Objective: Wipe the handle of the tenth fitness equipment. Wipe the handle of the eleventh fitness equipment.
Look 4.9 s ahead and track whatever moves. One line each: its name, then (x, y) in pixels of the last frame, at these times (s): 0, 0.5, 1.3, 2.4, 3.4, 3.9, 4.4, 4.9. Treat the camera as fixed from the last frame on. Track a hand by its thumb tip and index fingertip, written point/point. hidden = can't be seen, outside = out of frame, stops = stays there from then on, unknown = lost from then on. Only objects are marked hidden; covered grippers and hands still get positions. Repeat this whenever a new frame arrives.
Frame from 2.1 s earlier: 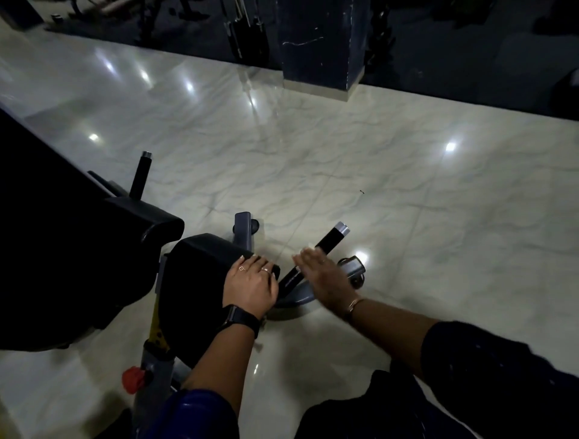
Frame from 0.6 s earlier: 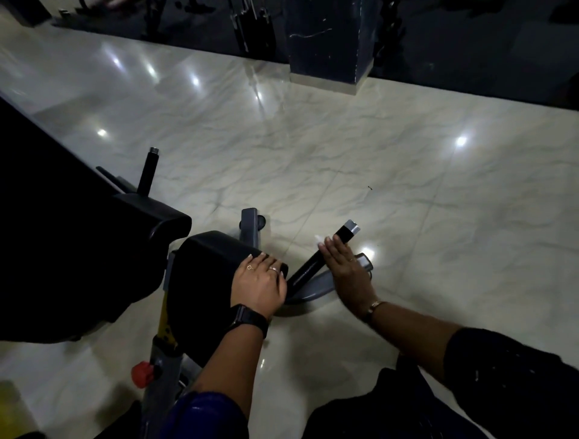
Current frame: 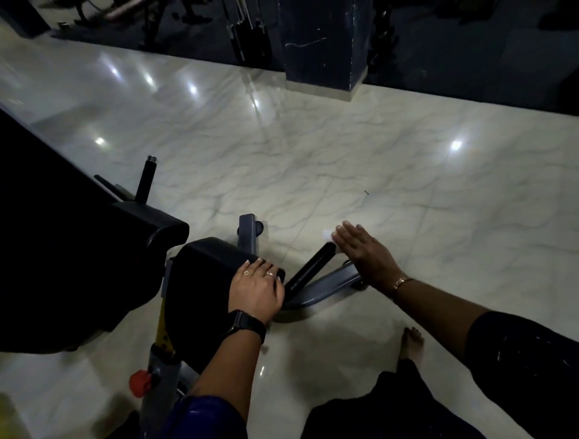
small white wipe: (329, 235) (338, 232) (352, 227) (168, 166) hidden hidden hidden hidden
left hand: (275, 284)/(272, 280) (276, 283)/(272, 279) (277, 284)/(273, 283) (143, 165)/(155, 171) unknown
right hand: (358, 244)/(338, 231) (326, 240)/(337, 224) (352, 231)/(351, 234) (195, 194)/(169, 177) unknown

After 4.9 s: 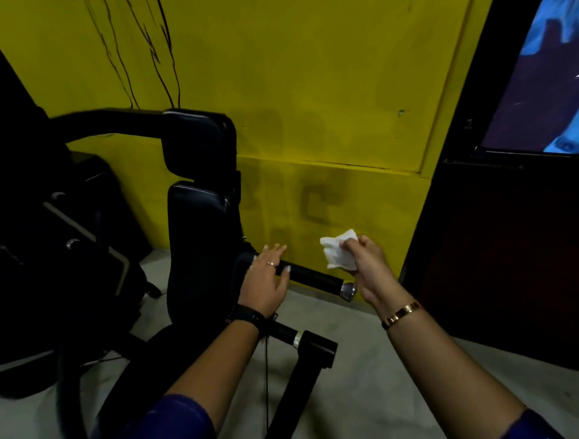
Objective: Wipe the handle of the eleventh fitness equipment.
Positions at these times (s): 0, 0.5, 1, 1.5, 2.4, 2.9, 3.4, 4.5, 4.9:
small white wipe: (339, 250) (335, 277) (327, 272) (308, 267) (291, 267) (301, 266) (252, 251) (246, 299) (243, 315)
left hand: (287, 263)/(285, 248) (291, 273)/(290, 255) (287, 277)/(290, 257) (281, 279)/(290, 255) (268, 263)/(278, 250) (257, 262)/(262, 237) (244, 270)/(244, 239) (231, 248)/(246, 247) (262, 273)/(275, 247)
right hand: (340, 243)/(340, 242) (343, 295)/(336, 274) (315, 287)/(316, 270) (301, 284)/(300, 265) (291, 270)/(295, 259) (303, 275)/(313, 257) (259, 272)/(255, 253) (242, 277)/(234, 260) (260, 339)/(246, 315)

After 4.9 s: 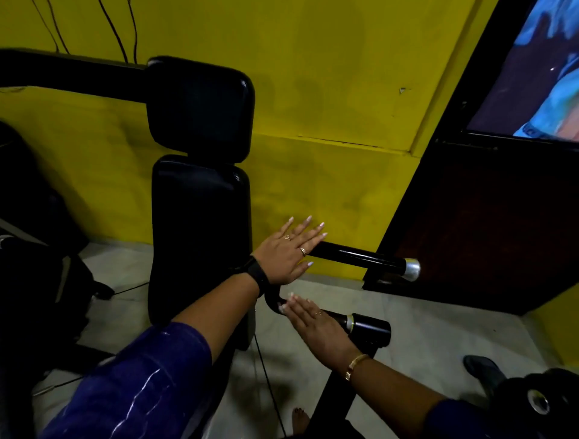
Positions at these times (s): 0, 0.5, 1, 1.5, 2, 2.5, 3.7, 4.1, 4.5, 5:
small white wipe: (283, 308) (292, 306) (310, 312) (327, 317) hidden hidden hidden (340, 307) (433, 254) (409, 276)
left hand: (311, 260)/(321, 231) (304, 264)/(318, 236) (304, 262)/(318, 234) (302, 262)/(317, 235) (301, 262)/(317, 235) (302, 260)/(317, 235) (300, 261)/(317, 236) (304, 261)/(317, 234) (355, 262)/(360, 239) (390, 265)/(395, 243)
right hand: (308, 331)/(286, 307) (311, 329)/(296, 310) (295, 323)/(285, 305) (337, 319)/(333, 305) (322, 309)/(325, 314) (291, 336)/(313, 324) (337, 315)/(336, 316) (346, 300)/(334, 302) (428, 265)/(440, 244) (425, 260)/(406, 265)

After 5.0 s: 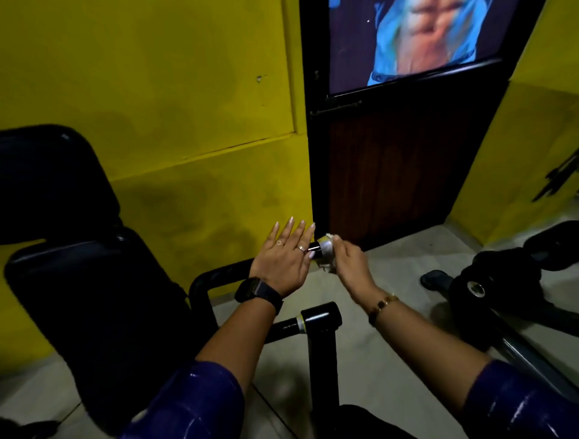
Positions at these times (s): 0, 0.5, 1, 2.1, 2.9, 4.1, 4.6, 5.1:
small white wipe: (329, 252) (317, 237) (318, 236) (320, 235) (315, 235) (312, 244) (229, 274) (297, 254)
left hand: (307, 252)/(305, 228) (308, 248)/(302, 224) (308, 247)/(301, 223) (308, 248)/(302, 223) (307, 249)/(301, 225) (301, 256)/(300, 224) (218, 277)/(216, 257) (210, 287)/(210, 260)
right hand: (333, 232)/(324, 243) (321, 230)/(314, 234) (326, 227)/(317, 234) (324, 219)/(312, 231) (320, 232)/(313, 225) (320, 271)/(321, 237) (247, 291)/(238, 265) (324, 268)/(299, 247)

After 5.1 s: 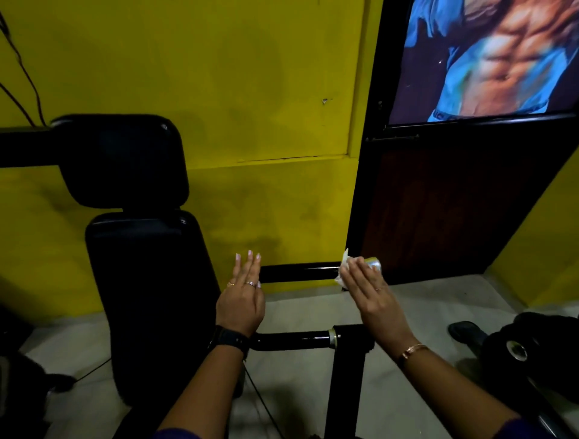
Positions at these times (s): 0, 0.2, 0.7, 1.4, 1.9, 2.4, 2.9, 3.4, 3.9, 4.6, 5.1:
small white wipe: (344, 270) (332, 270) (308, 271) (263, 279) (251, 300) (239, 320) (259, 330) (277, 339) (264, 342) (288, 341) (288, 357)
left hand: (257, 283)/(260, 259) (258, 283)/(260, 261) (258, 280)/(257, 260) (250, 274)/(256, 257) (205, 277)/(239, 271) (217, 277)/(244, 272) (262, 280)/(261, 255) (259, 297)/(261, 263) (255, 293)/(261, 263) (254, 297)/(260, 265) (250, 298)/(257, 264)
right hand: (369, 288)/(347, 263) (346, 282)/(341, 256) (329, 277)/(312, 256) (270, 282)/(258, 268) (259, 281)/(245, 266) (259, 347)/(234, 334) (251, 314)/(244, 304) (300, 346)/(283, 332) (292, 377)/(272, 353) (296, 356)/(287, 357) (309, 364)/(280, 342)

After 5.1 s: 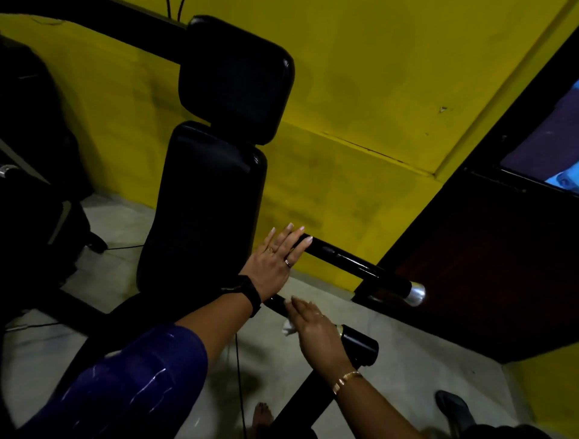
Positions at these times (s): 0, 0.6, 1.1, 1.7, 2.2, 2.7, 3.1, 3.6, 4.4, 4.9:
small white wipe: (289, 327) (305, 315) (305, 315) (307, 316) (275, 309) (296, 316) (318, 319) (342, 237) (344, 252) (370, 263)
left hand: (283, 257)/(307, 231) (281, 256)/(305, 230) (282, 258)/(307, 229) (284, 261)/(308, 233) (280, 260)/(306, 233) (282, 260)/(307, 233) (283, 256)/(305, 230) (282, 263)/(308, 232) (308, 266)/(311, 234) (337, 275)/(339, 249)
right hand: (305, 343)/(289, 310) (319, 350)/(311, 315) (323, 324)/(303, 311) (315, 321)/(310, 312) (281, 323)/(276, 304) (307, 318)/(303, 297) (331, 339)/(315, 313) (339, 245)/(345, 224) (354, 254)/(348, 249) (381, 269)/(370, 258)

